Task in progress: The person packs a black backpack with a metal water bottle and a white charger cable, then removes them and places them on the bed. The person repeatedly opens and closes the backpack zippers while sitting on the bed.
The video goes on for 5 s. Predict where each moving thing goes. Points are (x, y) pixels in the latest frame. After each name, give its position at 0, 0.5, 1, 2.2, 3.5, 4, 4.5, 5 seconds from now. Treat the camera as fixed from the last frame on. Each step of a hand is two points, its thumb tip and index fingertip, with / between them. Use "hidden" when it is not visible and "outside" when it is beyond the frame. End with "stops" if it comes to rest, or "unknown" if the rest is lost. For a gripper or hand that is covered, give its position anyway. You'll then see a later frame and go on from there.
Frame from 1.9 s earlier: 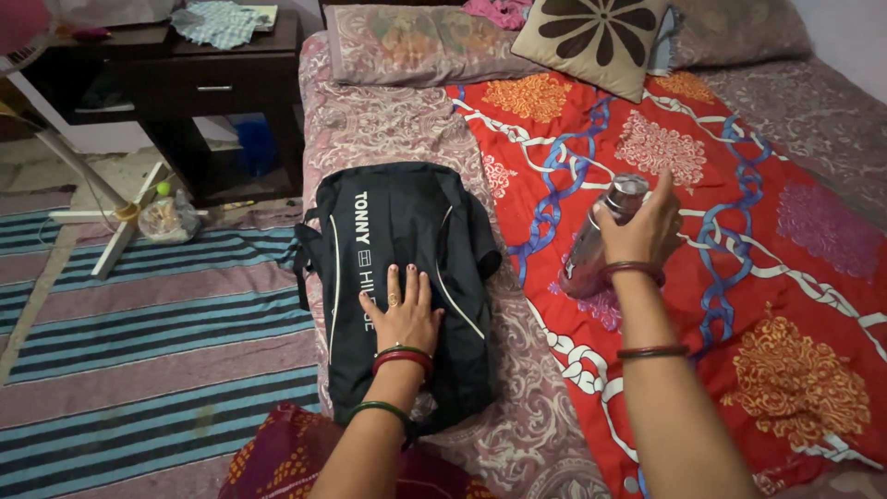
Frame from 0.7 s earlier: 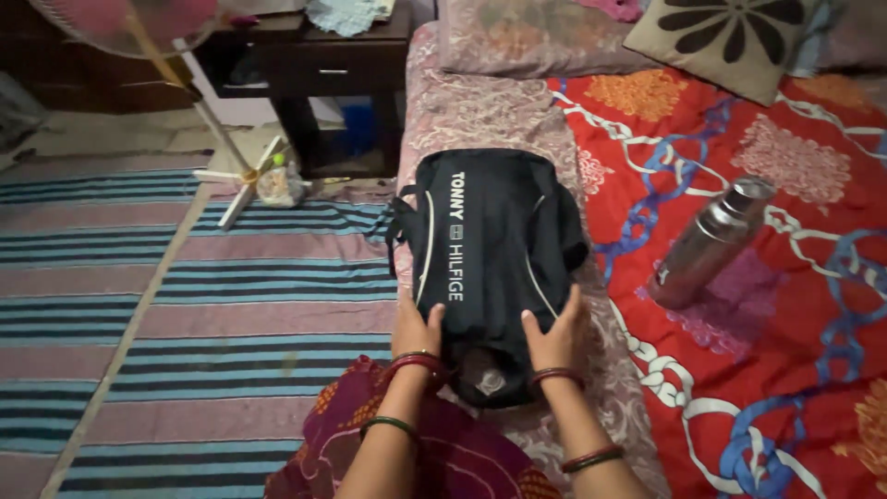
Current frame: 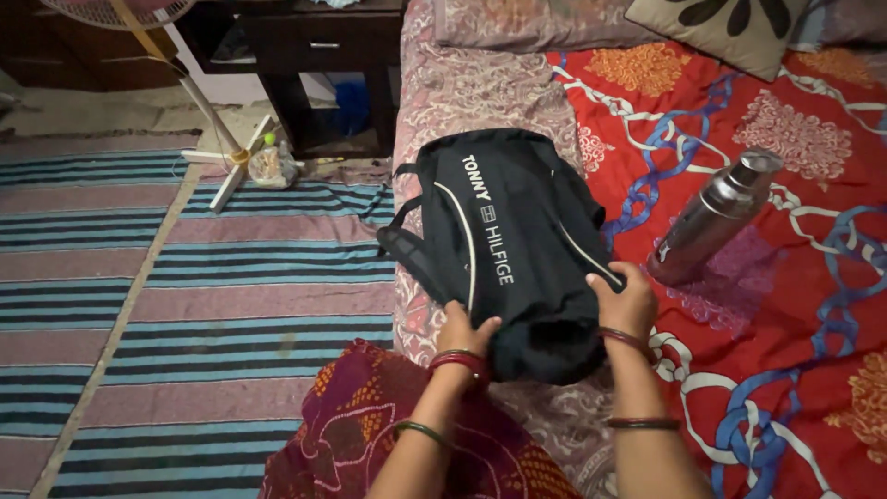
black backpack: (513, 249) (511, 258) (510, 250) (512, 267) (519, 261) stops
left hand: (497, 319)/(460, 309) (476, 285)/(467, 284) (458, 281)/(462, 279) (492, 302)/(486, 295) (447, 224)/(440, 223) (480, 301)/(472, 302) (515, 278)/(497, 258) (506, 271)/(496, 251)
right hand: (591, 277)/(612, 266) (519, 296)/(534, 268) (461, 316)/(493, 265) (511, 325)/(524, 315) (509, 288)/(528, 283) (529, 267)/(538, 262) (517, 275)/(531, 269) (512, 281)/(527, 275)

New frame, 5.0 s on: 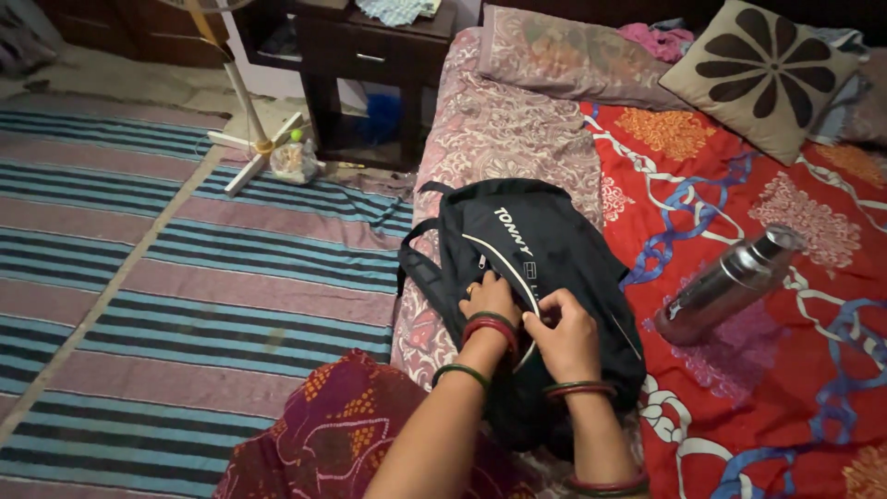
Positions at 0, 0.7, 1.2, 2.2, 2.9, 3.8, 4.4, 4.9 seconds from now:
white charger with cable: hidden (457, 291) (407, 323) (450, 270) (473, 284) (488, 330) (429, 302) (445, 280)
left hand: (518, 303)/(509, 281) (440, 261)/(444, 271) (319, 259)/(333, 261) (425, 263)/(446, 277) (515, 327)/(504, 285) (478, 308)/(482, 309) (393, 267)/(396, 271) (435, 292)/(439, 261)
right hand: (526, 314)/(542, 310) (500, 322)/(514, 284) (474, 292)/(478, 288) (504, 232)/(487, 235) (493, 247)/(475, 254) (487, 292)/(482, 275) (434, 304)/(432, 287) (456, 280)/(449, 270)

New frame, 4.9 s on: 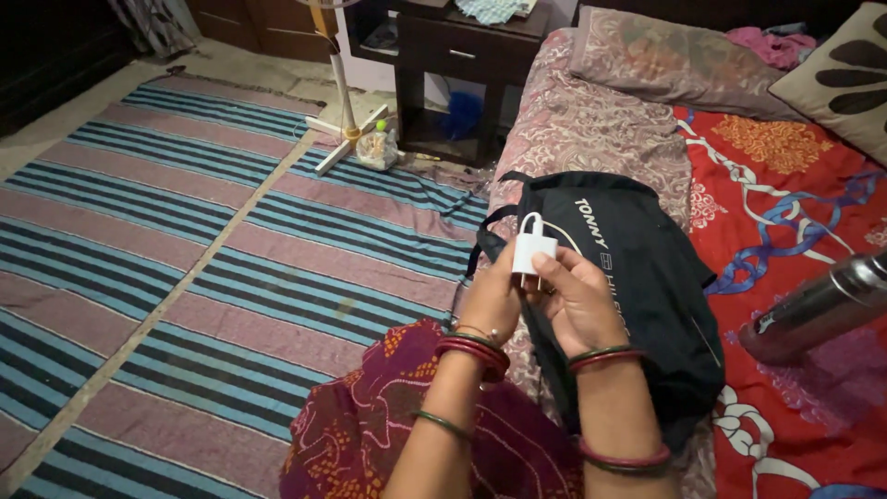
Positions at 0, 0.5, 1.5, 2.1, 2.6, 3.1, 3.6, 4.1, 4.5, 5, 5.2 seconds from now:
white charger with cable: (534, 252) (540, 248) (494, 314) (550, 240) (570, 241) (661, 245) (607, 229) (537, 238) (550, 240) (498, 271) (487, 302)
left hand: (516, 268)/(523, 240) (526, 293)/(524, 293) (476, 256)/(476, 263) (519, 299)/(522, 277) (521, 296)/(513, 285) (442, 317)/(445, 309) (402, 312)/(418, 300) (516, 278)/(516, 256) (531, 291)/(532, 287) (488, 288)/(485, 282) (488, 263)/(481, 263)
right hand: (540, 258)/(533, 248) (536, 256)/(549, 247) (509, 321)/(486, 300) (557, 258)/(557, 245) (581, 246)/(582, 238) (669, 250)/(674, 239) (614, 237)/(622, 227) (545, 247)/(553, 239) (558, 248)/(554, 241) (502, 287)/(502, 260) (492, 311)/(479, 284)

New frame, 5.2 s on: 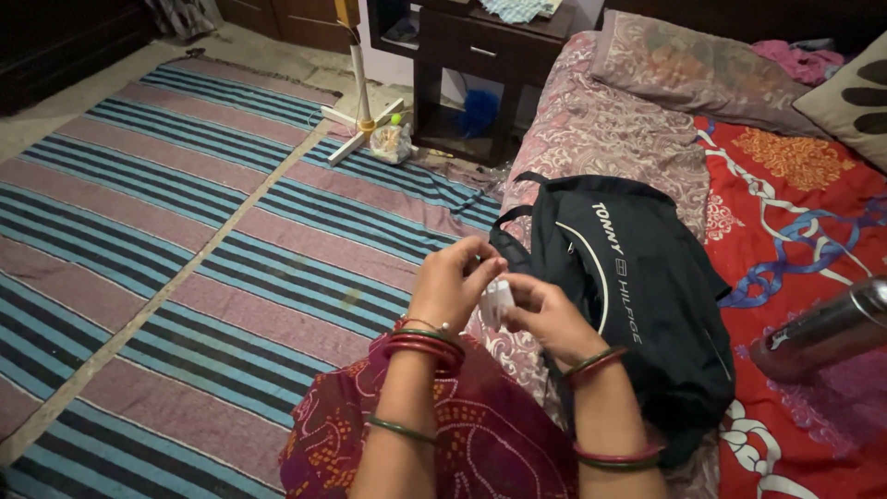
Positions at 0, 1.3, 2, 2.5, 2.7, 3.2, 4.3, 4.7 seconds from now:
white charger with cable: (496, 302) (542, 263) (492, 335) (531, 263) (545, 259) (496, 308) (532, 262) (530, 267)
left hand: (500, 263)/(492, 262) (525, 318)/(518, 315) (496, 286)/(476, 277) (505, 287)/(508, 285) (524, 307)/(520, 303) (492, 276)/(484, 273) (508, 289)/(511, 289) (509, 310)/(501, 308)
right hand: (499, 311)/(488, 284) (544, 274)/(551, 257) (503, 335)/(478, 308) (541, 274)/(538, 256) (543, 272)/(553, 257) (502, 316)/(493, 297) (537, 276)/(537, 255) (534, 278)/(541, 256)

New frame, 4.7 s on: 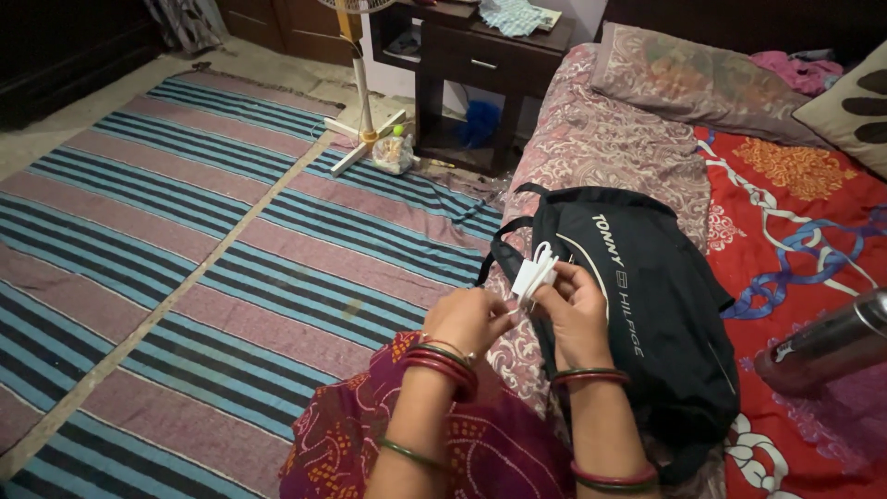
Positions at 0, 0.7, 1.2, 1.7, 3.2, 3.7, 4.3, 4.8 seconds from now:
black backpack: (632, 310) (632, 310) (632, 310) (632, 310) (611, 309) stops
white charger with cable: (534, 274) (489, 347) (504, 343) (569, 330) (844, 498) stops
left hand: (513, 318)/(505, 316) (512, 285)/(502, 283) (492, 254)/(523, 258) (548, 271)/(582, 273) (595, 306)/(565, 278) (633, 359)/(631, 318) (596, 316)/(606, 304) (570, 286)/(569, 281)
right hand: (538, 285)/(545, 264) (499, 348)/(482, 325) (509, 350)/(486, 299) (576, 342)/(564, 291) (709, 347)/(727, 329) (614, 303)/(631, 294) (622, 301)/(630, 297) (610, 304)/(620, 298)

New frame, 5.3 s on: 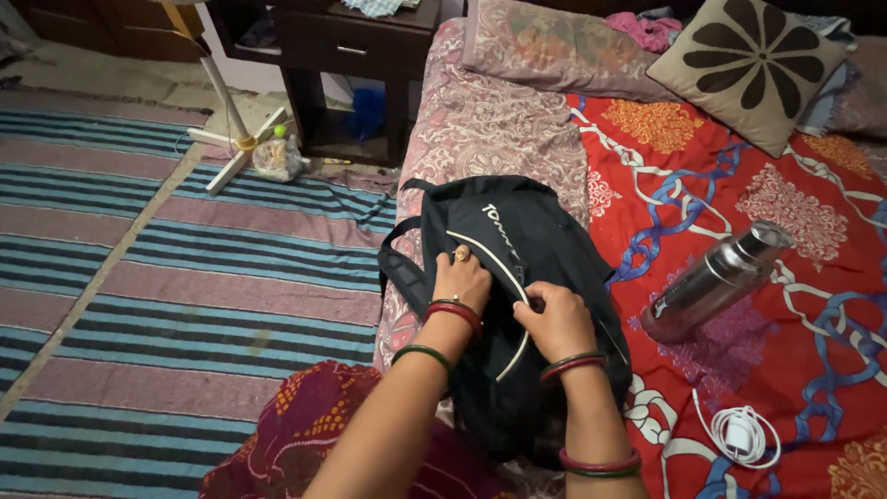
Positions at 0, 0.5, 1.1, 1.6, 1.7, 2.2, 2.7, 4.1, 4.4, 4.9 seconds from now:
black watch with grey strap: hidden (484, 285) (484, 320) (487, 306) (498, 305) (600, 274) (639, 292) (716, 337) (721, 344) (721, 344)
left hand: (482, 284)/(478, 280) (466, 290)/(476, 280) (472, 322)/(482, 306) (464, 305)/(478, 286) (464, 301)/(477, 284) (499, 298)/(517, 287) (607, 321)/(607, 308) (649, 306)/(654, 306) (599, 300)/(606, 298) (434, 281)/(442, 276)
right hand: (516, 303)/(526, 293) (517, 302)/(523, 293) (511, 303)/(522, 291) (495, 311)/(494, 303) (503, 298)/(502, 289) (602, 253)/(599, 243) (658, 282)/(650, 269) (686, 366)/(682, 346) (671, 342)/(682, 320) (491, 310)/(496, 273)

